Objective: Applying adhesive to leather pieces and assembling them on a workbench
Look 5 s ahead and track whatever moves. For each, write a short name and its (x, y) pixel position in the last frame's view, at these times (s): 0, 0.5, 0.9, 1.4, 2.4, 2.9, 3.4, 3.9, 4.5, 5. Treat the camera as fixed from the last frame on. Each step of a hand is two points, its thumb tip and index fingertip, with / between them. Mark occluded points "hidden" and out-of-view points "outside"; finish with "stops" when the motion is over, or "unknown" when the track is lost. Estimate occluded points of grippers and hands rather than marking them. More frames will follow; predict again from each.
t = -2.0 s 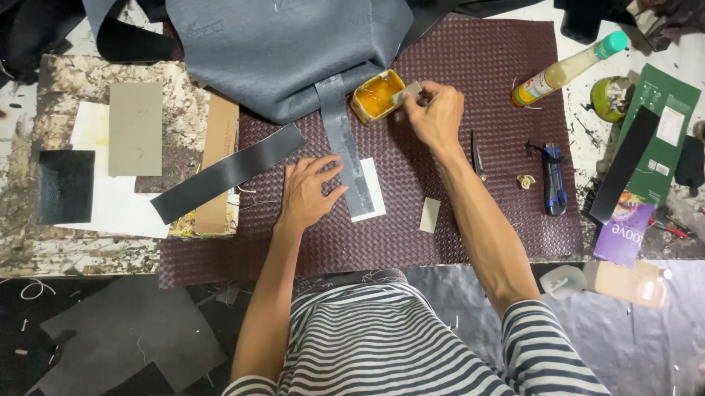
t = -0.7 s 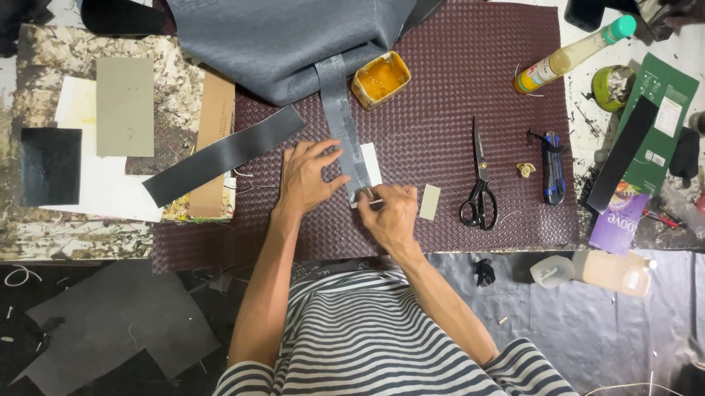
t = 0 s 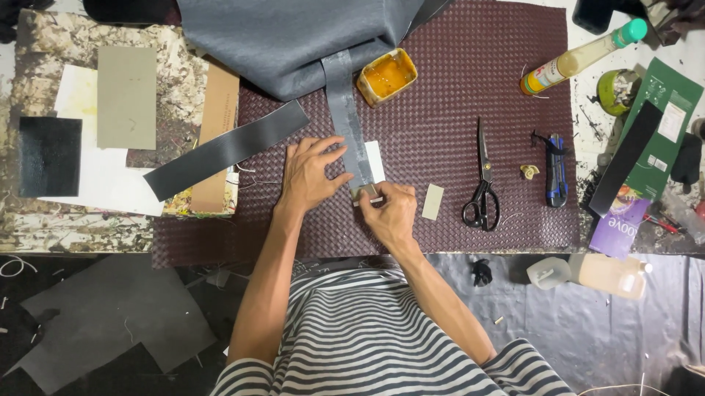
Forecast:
small beige glue spreader card: (367, 194) (367, 193) (372, 193) (368, 192) (389, 177) (375, 140) (362, 135) (385, 199) (408, 172) (412, 173)
gray leather strip: (348, 124) (348, 124) (346, 124) (348, 124) (348, 125) (348, 125) (348, 125) (348, 125) (346, 128) (364, 114)
left hand: (349, 177)/(346, 151) (349, 178)/(347, 150) (348, 178)/(346, 150) (349, 178)/(346, 150) (348, 177)/(345, 150) (348, 178)/(345, 151) (350, 176)/(346, 150) (348, 178)/(345, 150) (332, 93)/(315, 83) (347, 100)/(339, 66)
right hand: (361, 194)/(370, 197) (364, 194)/(372, 195) (366, 194)/(375, 195) (365, 193)/(374, 195) (382, 180)/(390, 180) (374, 144)/(371, 139) (362, 139)/(364, 135) (385, 203)/(387, 204) (416, 179)/(420, 173) (421, 178)/(421, 174)

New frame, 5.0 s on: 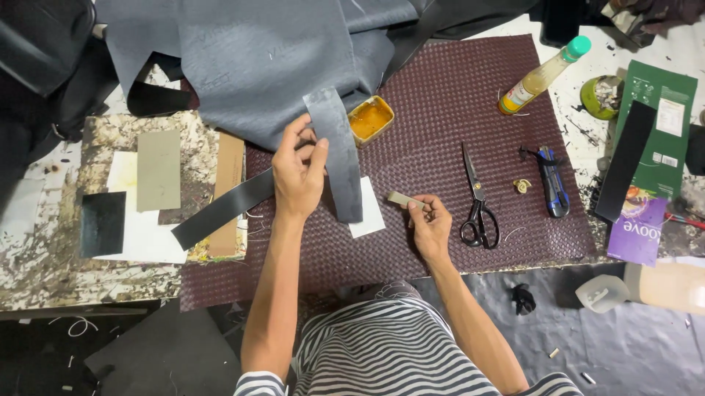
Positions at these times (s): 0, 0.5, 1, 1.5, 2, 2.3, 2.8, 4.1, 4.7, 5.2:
small beige glue spreader card: (404, 200) (404, 200) (403, 201) (408, 199) (408, 200) (409, 201) (407, 197) (388, 111) (376, 168) (363, 189)
gray leather strip: (340, 154) (328, 50) (284, 46) stops
gray leather strip with black face: (239, 200) (239, 200) (239, 200) (234, 207) (316, 210) (341, 273) (360, 242) stops
left hand: (321, 145)/(311, 119) (309, 34)/(302, 8) (253, 86)/(245, 76) (288, 198)/(282, 173) (315, 192)/(315, 190) (345, 228)/(349, 224) (354, 214)/(339, 203) (364, 229)/(357, 211) stops
right hand: (413, 203)/(413, 200) (413, 202)/(413, 201) (411, 205)/(413, 201) (415, 203)/(417, 198) (415, 204)/(418, 200) (416, 204)/(419, 200) (416, 202)/(418, 199) (389, 116)/(387, 110) (374, 173)/(371, 166) (358, 192)/(360, 190)

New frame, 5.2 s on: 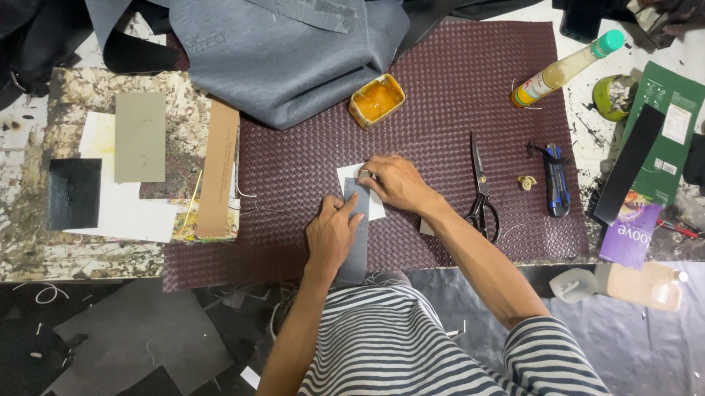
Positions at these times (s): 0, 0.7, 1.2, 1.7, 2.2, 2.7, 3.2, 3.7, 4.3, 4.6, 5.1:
small beige glue spreader card: (367, 176) (350, 172) (363, 175) (374, 170) (362, 172) (348, 168) (358, 173) (365, 174) (365, 180) (374, 181) (349, 166)
right hand: (362, 179)/(363, 177) (344, 177)/(350, 175) (360, 179)/(364, 176) (370, 176)/(372, 173) (356, 179)/(361, 178) (344, 173)/(347, 171) (358, 174)/(353, 173) (367, 175)/(362, 176) (372, 183)/(367, 182) (378, 181)/(372, 182) (347, 174)/(346, 170)

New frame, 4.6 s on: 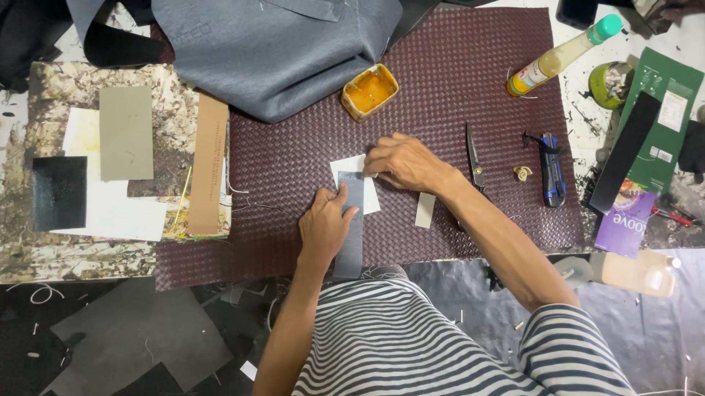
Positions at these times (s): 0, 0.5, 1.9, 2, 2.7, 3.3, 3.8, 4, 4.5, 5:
small beige glue spreader card: (368, 174) (342, 159) (356, 165) (364, 158) (362, 164) (377, 92) (380, 85) (398, 93) (377, 137) (349, 158)
left hand: (355, 212)/(344, 188) (355, 211)/(345, 187) (354, 211)/(345, 189) (354, 211)/(345, 189) (354, 212)/(344, 189) (345, 211)/(342, 189) (332, 189)/(332, 170) (331, 184)/(332, 169) (334, 187)/(331, 170) (336, 188)/(333, 170)
right hand: (373, 174)/(367, 175) (340, 168)/(339, 163) (360, 169)/(361, 167) (367, 163)/(369, 162) (363, 169)/(364, 167) (379, 95)/(375, 95) (382, 89)/(381, 81) (398, 97)/(400, 91) (375, 148)/(376, 139) (349, 161)/(350, 158)

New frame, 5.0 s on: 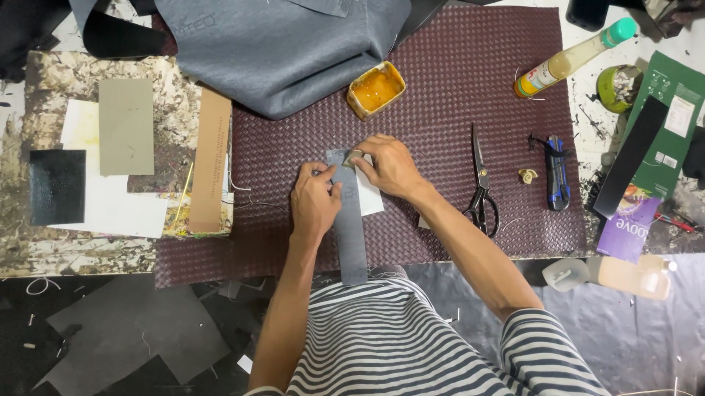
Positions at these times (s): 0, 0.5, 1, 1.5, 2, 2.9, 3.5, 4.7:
small beige glue spreader card: (351, 157) (356, 185) (350, 153) (353, 149) (354, 153) (355, 191) (352, 175) (402, 99)
gray leather strip with black face: (348, 217) (348, 217) (348, 217) (348, 217) (348, 216) (347, 217) (347, 217) (344, 183)
left hand: (338, 187)/(335, 169) (337, 186)/(334, 169) (336, 187)/(334, 168) (337, 187)/(334, 169) (336, 187)/(334, 169) (336, 187)/(333, 170) (336, 188)/(333, 170) (329, 164)/(330, 142)
right hand: (352, 160)/(353, 157) (357, 189)/(359, 187) (349, 155)/(353, 155) (351, 151)/(353, 149) (352, 158)/(353, 155) (355, 193)/(357, 191) (354, 177)/(354, 176) (402, 104)/(405, 103)

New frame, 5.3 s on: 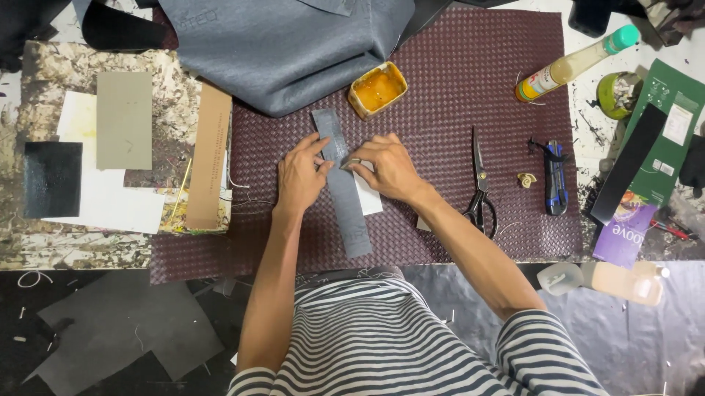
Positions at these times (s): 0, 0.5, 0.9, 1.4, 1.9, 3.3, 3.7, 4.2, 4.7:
small beige glue spreader card: (350, 163) (343, 152) (345, 161) (353, 151) (391, 96) (356, 198) (349, 171) (350, 132) (390, 87)
gray leather strip with black face: (343, 184) (343, 184) (343, 183) (343, 184) (345, 179) (341, 169) (339, 168) (341, 168) (341, 159)
right hand: (347, 164)/(348, 164) (343, 155)/(344, 151) (347, 165)/(350, 162) (352, 155)/(353, 151) (383, 106)/(386, 104) (357, 203)/(357, 200) (351, 178)/(354, 176) (352, 132)/(354, 131) (388, 94)/(389, 92)

